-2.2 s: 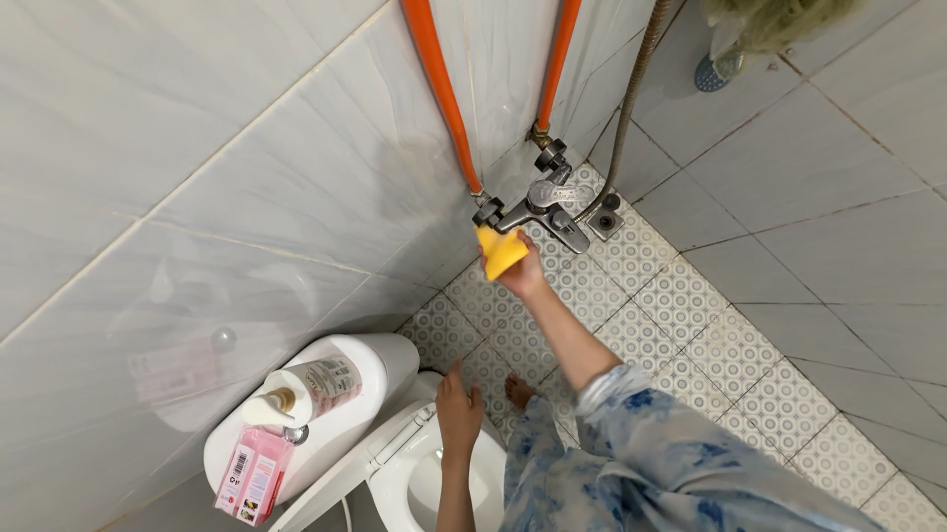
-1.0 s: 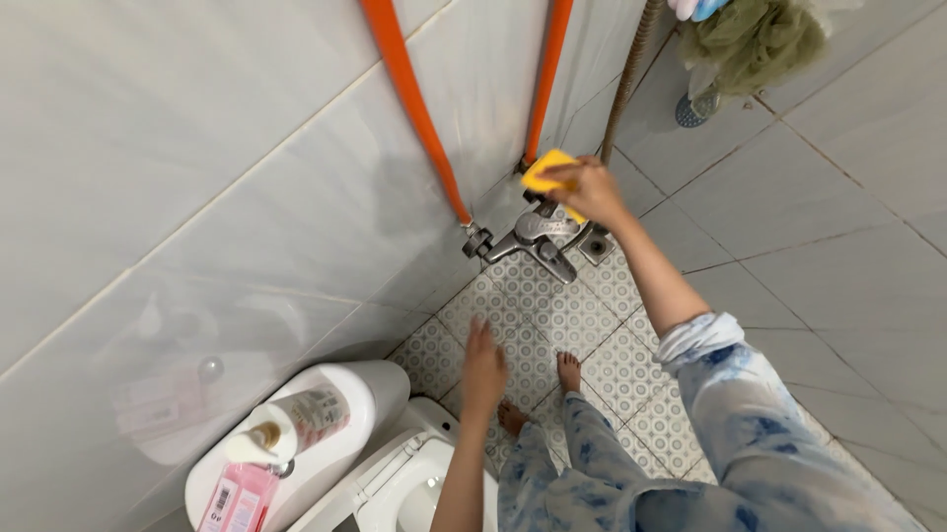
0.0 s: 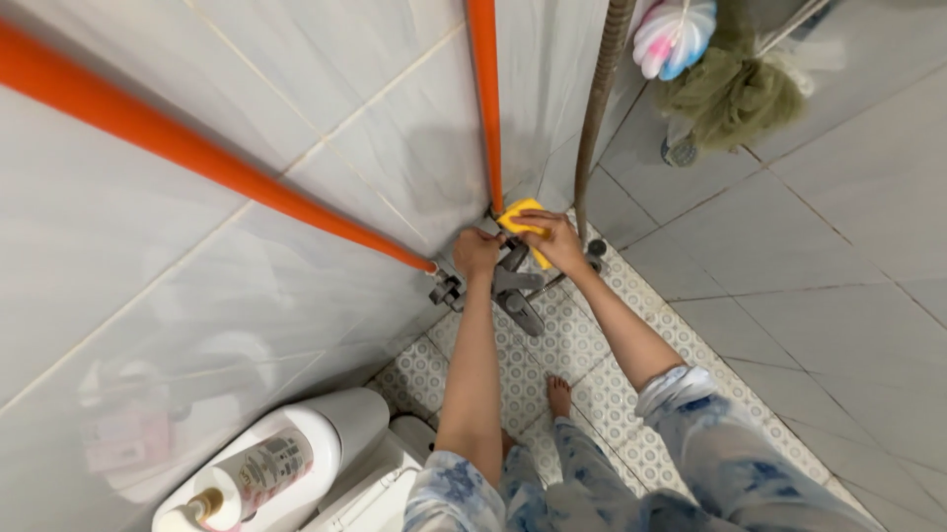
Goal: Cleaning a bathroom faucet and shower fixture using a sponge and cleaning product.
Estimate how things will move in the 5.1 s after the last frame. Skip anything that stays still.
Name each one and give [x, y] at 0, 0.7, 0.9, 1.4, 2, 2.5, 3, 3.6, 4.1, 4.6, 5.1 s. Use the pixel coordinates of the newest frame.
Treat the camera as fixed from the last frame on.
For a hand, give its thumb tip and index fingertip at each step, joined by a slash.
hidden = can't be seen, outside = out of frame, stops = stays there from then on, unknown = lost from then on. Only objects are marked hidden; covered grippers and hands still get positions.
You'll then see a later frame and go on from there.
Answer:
yellow sponge: [525, 225] [546, 266] [538, 267] [520, 224] [549, 263] [525, 297] [523, 296] [518, 295] [522, 266] [528, 260] [460, 287]
right hand: [521, 234]/[512, 218] [550, 251]/[538, 255] [535, 272]/[529, 253] [526, 256]/[508, 231] [554, 252]/[539, 241] [517, 276]/[510, 265] [524, 274]/[517, 266] [514, 269]/[519, 255] [505, 270]/[501, 263] [514, 263]/[505, 259] [505, 283]/[499, 272]

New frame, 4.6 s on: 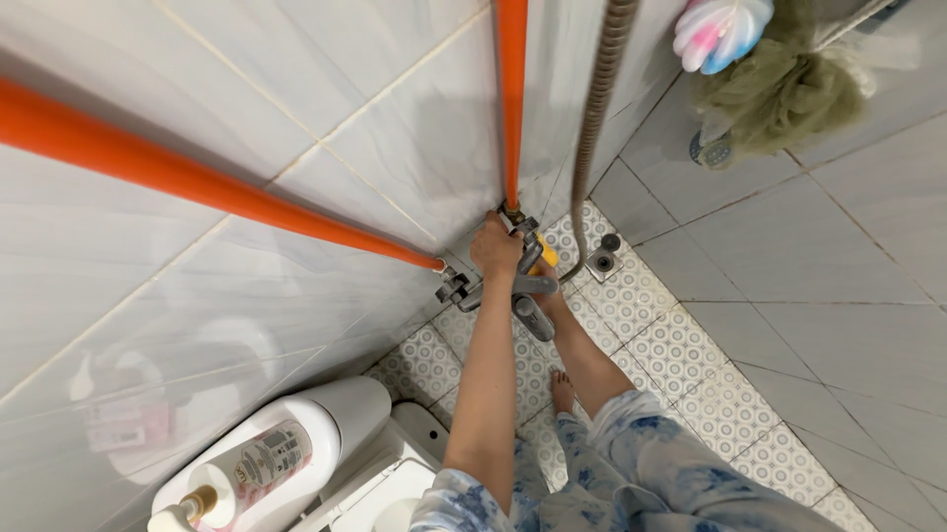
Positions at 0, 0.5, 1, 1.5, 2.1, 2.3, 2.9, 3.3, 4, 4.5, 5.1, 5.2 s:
yellow sponge: [546, 253] [473, 278] [508, 264] [546, 249] [548, 220] [538, 225] [536, 245] [540, 254] [563, 293] [540, 268] [554, 305] [548, 299]
left hand: [522, 234]/[500, 225] [521, 231]/[499, 222] [522, 233]/[502, 223] [519, 236]/[501, 229] [516, 235]/[497, 229] [511, 236]/[495, 230] [500, 263]/[486, 257] [506, 270]/[488, 269] stops
right hand: [532, 256]/[522, 251] [521, 276]/[515, 264] [523, 267]/[514, 258] [543, 243]/[536, 236] [540, 220]/[541, 211] [530, 222]/[535, 209] [525, 247]/[542, 211] [524, 245]/[524, 217] [534, 277]/[522, 262] [525, 249]/[533, 227] [547, 280]/[535, 282] [536, 272]/[524, 275]

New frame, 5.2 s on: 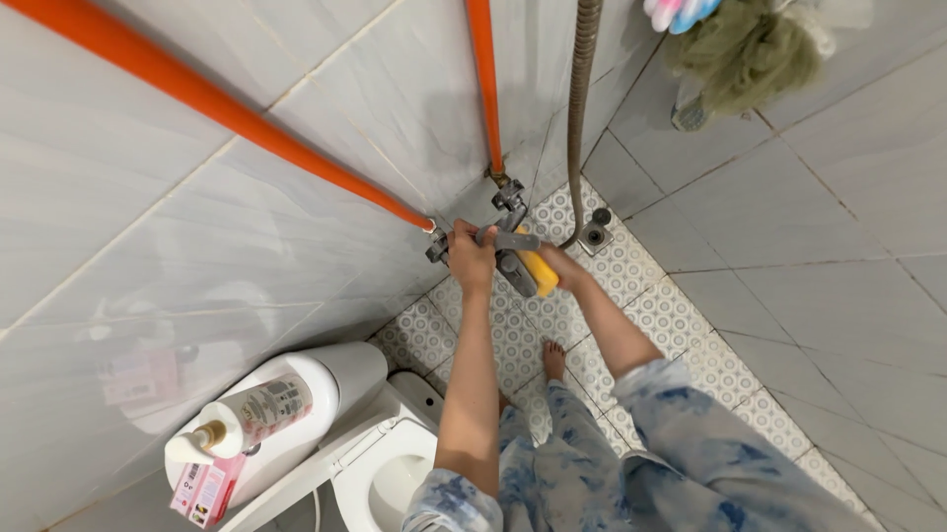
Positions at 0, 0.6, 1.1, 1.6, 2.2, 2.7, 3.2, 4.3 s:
yellow sponge: [537, 267] [539, 279] [511, 265] [490, 250] [524, 289] [535, 310] [539, 310] [533, 322]
left hand: [495, 229]/[474, 234] [494, 228]/[471, 232] [438, 336]/[428, 323] [393, 449]/[389, 441] [382, 449]/[377, 442] [372, 460]/[369, 452] [381, 459]/[378, 451] [384, 472]/[376, 466]
right hand: [525, 242]/[515, 246] [524, 274]/[521, 267] [516, 285]/[509, 255] [474, 264]/[464, 249] [503, 307]/[497, 293] [538, 324]/[522, 316] [544, 328]/[514, 309] [544, 305]/[523, 298]

